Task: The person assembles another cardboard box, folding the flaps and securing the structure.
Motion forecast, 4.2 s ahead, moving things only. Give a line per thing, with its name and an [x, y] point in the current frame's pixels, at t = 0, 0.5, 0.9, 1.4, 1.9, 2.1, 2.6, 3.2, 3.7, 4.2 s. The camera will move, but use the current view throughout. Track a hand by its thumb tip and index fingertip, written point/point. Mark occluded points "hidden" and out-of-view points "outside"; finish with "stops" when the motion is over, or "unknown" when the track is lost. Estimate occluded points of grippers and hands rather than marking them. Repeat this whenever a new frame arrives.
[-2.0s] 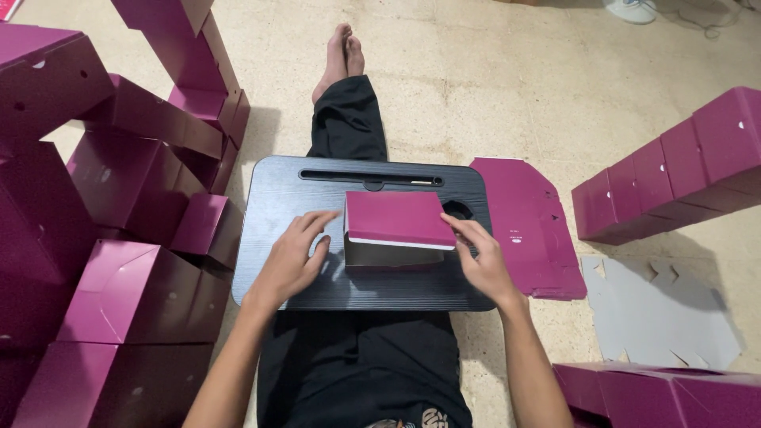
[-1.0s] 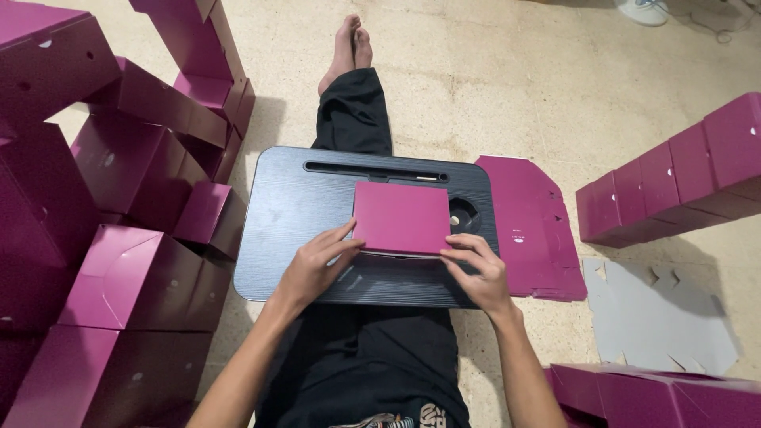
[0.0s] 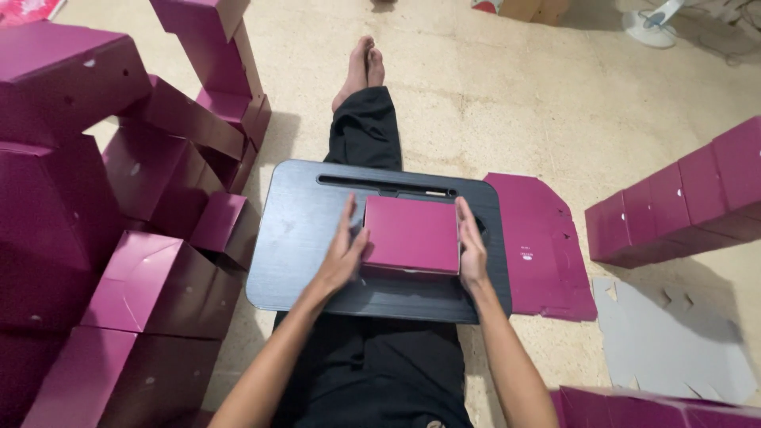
magenta cardboard box: [410, 237] [406, 237] [416, 224] [425, 220] [440, 201] [535, 180] outside outside outside outside
left hand: [369, 227]/[354, 195] [369, 224]/[361, 199] [373, 212]/[364, 177] [376, 203]/[373, 173] [395, 161]/[404, 168] [454, 113]/[480, 132] [387, 258]/[394, 249] [348, 290]/[356, 279] stops
right hand: [464, 223]/[461, 200] [458, 225]/[456, 199] [476, 212]/[481, 185] [483, 211]/[486, 184] [469, 271]/[487, 197] [545, 241]/[584, 174] outside outside outside outside

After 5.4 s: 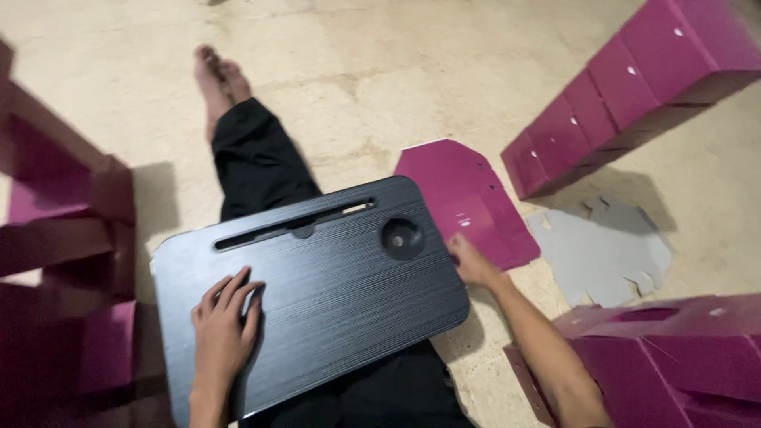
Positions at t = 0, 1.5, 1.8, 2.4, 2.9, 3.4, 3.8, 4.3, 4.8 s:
flat die-cut box blank, magenta and white: [466, 204] [466, 204] [457, 219] [480, 170] [352, 326] [310, 361] [311, 358] [304, 359] [302, 361]
left hand: [259, 303]/[263, 286] [254, 284]/[258, 271] [252, 283]/[257, 269] [252, 289]/[256, 273] [259, 274]/[255, 255] [315, 321]/[300, 273] [306, 271]/[299, 249] [304, 264]/[297, 239] [298, 265]/[293, 239]
right hand: [437, 266]/[444, 258] [432, 258]/[429, 249] [462, 212]/[447, 194] [613, 57]/[621, 45] [466, 352]/[482, 347] [344, 298]/[331, 273] [306, 267]/[306, 236] [308, 246]/[300, 223] [302, 243]/[295, 217]

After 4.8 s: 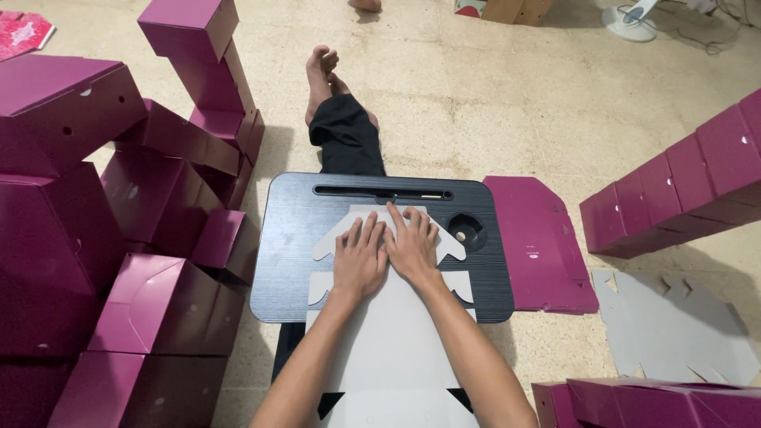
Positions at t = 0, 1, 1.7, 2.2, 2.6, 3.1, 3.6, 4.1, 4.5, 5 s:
left hand: [383, 247]/[383, 224] [396, 243]/[398, 216] [382, 242]/[369, 218] [375, 242]/[366, 218] [375, 241]/[359, 215] [376, 235]/[369, 214] [370, 236]/[355, 212] [396, 242]/[398, 220] [397, 239]/[397, 217] [415, 245]/[402, 215]
right hand: [389, 230]/[389, 207] [406, 240]/[408, 216] [410, 239]/[411, 216] [397, 238]/[400, 214] [414, 238]/[413, 214] [414, 237]/[413, 214] [400, 233]/[401, 209] [405, 232]/[406, 209] [414, 233]/[422, 212] [435, 238]/[437, 226]

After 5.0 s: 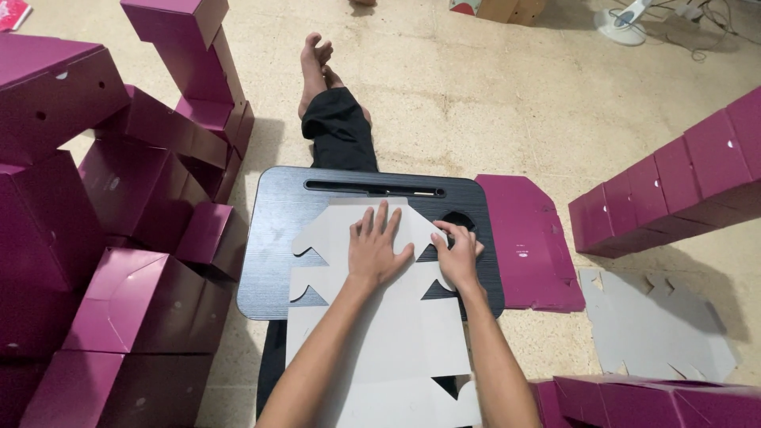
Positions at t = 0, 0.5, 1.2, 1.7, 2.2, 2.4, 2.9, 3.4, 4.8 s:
left hand: [413, 244]/[399, 213] [390, 228]/[395, 211] [392, 234]/[403, 218] [390, 231]/[402, 219] [394, 235]/[404, 220] [396, 238]/[407, 222] [395, 239]/[406, 224] [397, 237]/[405, 222] [384, 250]/[386, 233]
right hand: [432, 236]/[433, 224] [435, 227]/[414, 219] [407, 206]/[422, 186] [403, 239]/[427, 196] [408, 241]/[433, 205] [408, 230]/[436, 197] [409, 224]/[433, 194] [409, 227]/[432, 196] [405, 255]/[415, 231]

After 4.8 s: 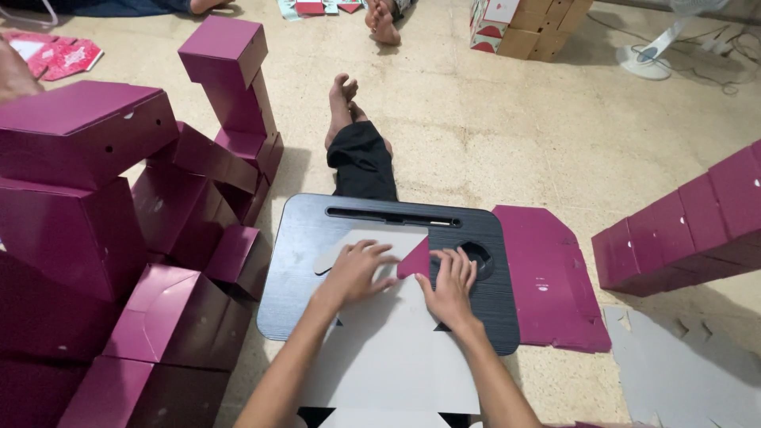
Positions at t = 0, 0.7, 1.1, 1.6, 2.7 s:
left hand: [397, 272]/[400, 255] [352, 272]/[327, 244] [363, 252]/[370, 237] [377, 257]/[381, 244] [374, 261]/[379, 233]
right hand: [418, 278]/[428, 254] [416, 272]/[427, 248] [421, 269]/[422, 245] [400, 275]/[391, 256] [400, 273]/[396, 264]

